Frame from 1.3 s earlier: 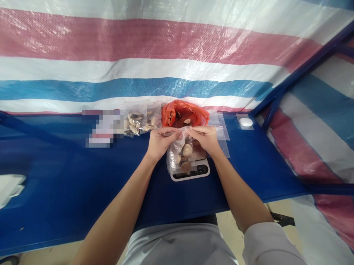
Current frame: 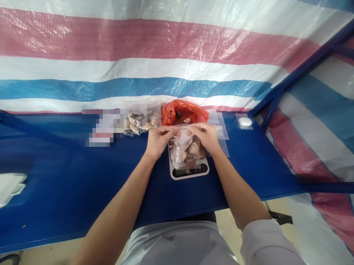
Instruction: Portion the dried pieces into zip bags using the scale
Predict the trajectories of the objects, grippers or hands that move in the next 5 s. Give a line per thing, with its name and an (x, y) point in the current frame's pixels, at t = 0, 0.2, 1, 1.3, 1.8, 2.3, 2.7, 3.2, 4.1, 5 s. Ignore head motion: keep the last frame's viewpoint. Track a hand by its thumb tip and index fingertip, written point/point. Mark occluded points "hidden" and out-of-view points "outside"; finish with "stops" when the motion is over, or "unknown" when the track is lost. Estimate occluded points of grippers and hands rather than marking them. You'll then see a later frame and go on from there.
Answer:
clear zip bag of dried pieces: (186, 146) (186, 146) (185, 147) (185, 145) (168, 135) (149, 113) (148, 114) (149, 116) (150, 118) (153, 117)
left hand: (180, 129)/(179, 131) (179, 128)/(178, 130) (179, 128)/(179, 130) (178, 127)/(178, 131) (154, 115)/(158, 123) (130, 120)/(135, 115) (134, 128)/(138, 119) (132, 123)/(135, 116) (136, 123)/(140, 114) (162, 148)/(161, 135)
right hand: (188, 127)/(187, 130) (188, 127)/(187, 130) (189, 127)/(188, 130) (190, 126)/(189, 128) (172, 129)/(170, 124) (154, 103)/(149, 101) (155, 103)/(154, 104) (141, 119)/(142, 112) (159, 123)/(154, 117) (207, 141)/(204, 133)

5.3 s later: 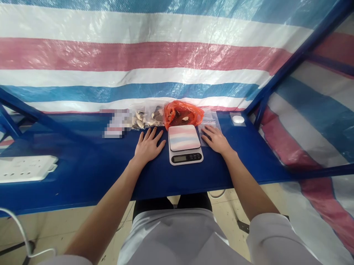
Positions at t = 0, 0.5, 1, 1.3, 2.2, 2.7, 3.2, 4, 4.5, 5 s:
clear zip bag: (209, 134) (209, 134) (209, 134) (210, 132) (182, 127) (168, 129) (166, 122) (165, 131) (167, 131) (171, 132)
left hand: (164, 141)/(162, 131) (164, 141)/(163, 131) (164, 141)/(163, 131) (162, 139)/(161, 133) (177, 121)/(176, 123) (163, 116)/(165, 117) (168, 117)/(170, 116) (169, 113)/(168, 121) (172, 120)/(171, 126) (170, 125)/(168, 129)
right hand: (203, 136)/(201, 129) (203, 136)/(201, 130) (205, 134)/(201, 132) (208, 130)/(204, 129) (193, 116)/(189, 116) (170, 112)/(169, 111) (173, 112)/(173, 111) (170, 122)/(169, 121) (174, 119)/(173, 120) (177, 122)/(178, 123)

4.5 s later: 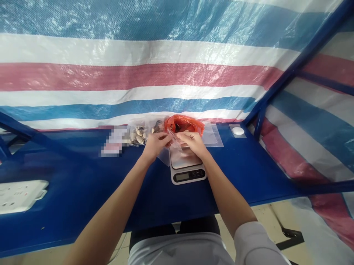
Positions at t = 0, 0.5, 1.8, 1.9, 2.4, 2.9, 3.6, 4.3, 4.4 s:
clear zip bag: (170, 149) (174, 150) (176, 146) (176, 146) (175, 148) (174, 145) (169, 141) stops
left hand: (174, 136)/(173, 142) (172, 141)/(169, 145) (183, 149)/(175, 131) (183, 150)/(174, 130) (181, 150)/(174, 131) (182, 152)/(171, 128) (177, 138)/(171, 127) stops
right hand: (176, 135)/(174, 136) (179, 137)/(180, 138) (181, 135)/(180, 132) (178, 137)/(176, 135) (171, 144)/(172, 147) (173, 138)/(172, 139) (181, 129)/(179, 129) (185, 132)/(180, 133) (185, 132)/(180, 133)

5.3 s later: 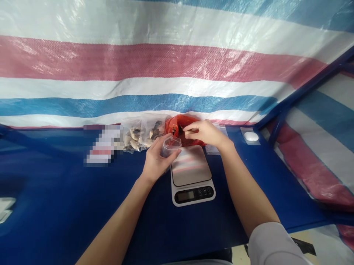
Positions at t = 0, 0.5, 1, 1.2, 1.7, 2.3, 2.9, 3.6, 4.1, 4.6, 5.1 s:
small brown dried piece: hidden hidden hidden hidden hidden hidden hidden (182, 130) (174, 142) (172, 146) hidden
left hand: (179, 149)/(173, 135) (183, 155)/(179, 141) (183, 154)/(176, 137) (180, 150)/(172, 134) (177, 148)/(170, 133) (176, 147)/(168, 132) (176, 147)/(169, 132) (175, 147)/(168, 133) (181, 152)/(175, 134) (183, 154)/(176, 135) (179, 151)/(171, 132)

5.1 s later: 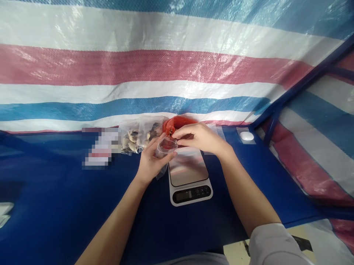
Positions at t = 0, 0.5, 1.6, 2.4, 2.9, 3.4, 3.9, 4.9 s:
clear zip bag: (164, 154) (158, 150) (155, 150) (157, 151) (157, 151) (158, 150) (163, 155) (158, 152)
small brown dried piece: hidden hidden hidden hidden hidden (179, 131) (169, 146) hidden
left hand: (177, 152)/(168, 134) (168, 149)/(161, 132) (164, 149)/(156, 132) (166, 150)/(159, 133) (166, 149)/(159, 132) (168, 149)/(161, 132) (178, 155)/(171, 136) (169, 150)/(162, 133)
right hand: (178, 142)/(171, 141) (175, 132)/(173, 132) (176, 131)/(178, 131) (178, 132)/(177, 133) (178, 130)/(176, 133) (180, 130)/(176, 133) (174, 144)/(168, 150) (184, 137)/(176, 136)

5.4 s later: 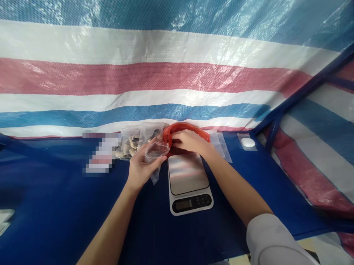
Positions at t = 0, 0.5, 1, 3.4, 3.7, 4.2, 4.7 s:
clear zip bag: (155, 158) (153, 157) (154, 157) (167, 166) (180, 165) (190, 168) (190, 165)
left hand: (166, 156)/(160, 142) (163, 155)/(156, 140) (165, 155)/(158, 140) (182, 164)/(174, 141) (180, 175)/(173, 150) (179, 177)/(175, 160) (164, 173)/(163, 159)
right hand: (175, 143)/(171, 144) (172, 148)/(170, 149) (176, 144)/(177, 146) (174, 160)/(171, 163) (196, 165)/(191, 162) (210, 166)/(208, 161) (219, 162)/(215, 158)

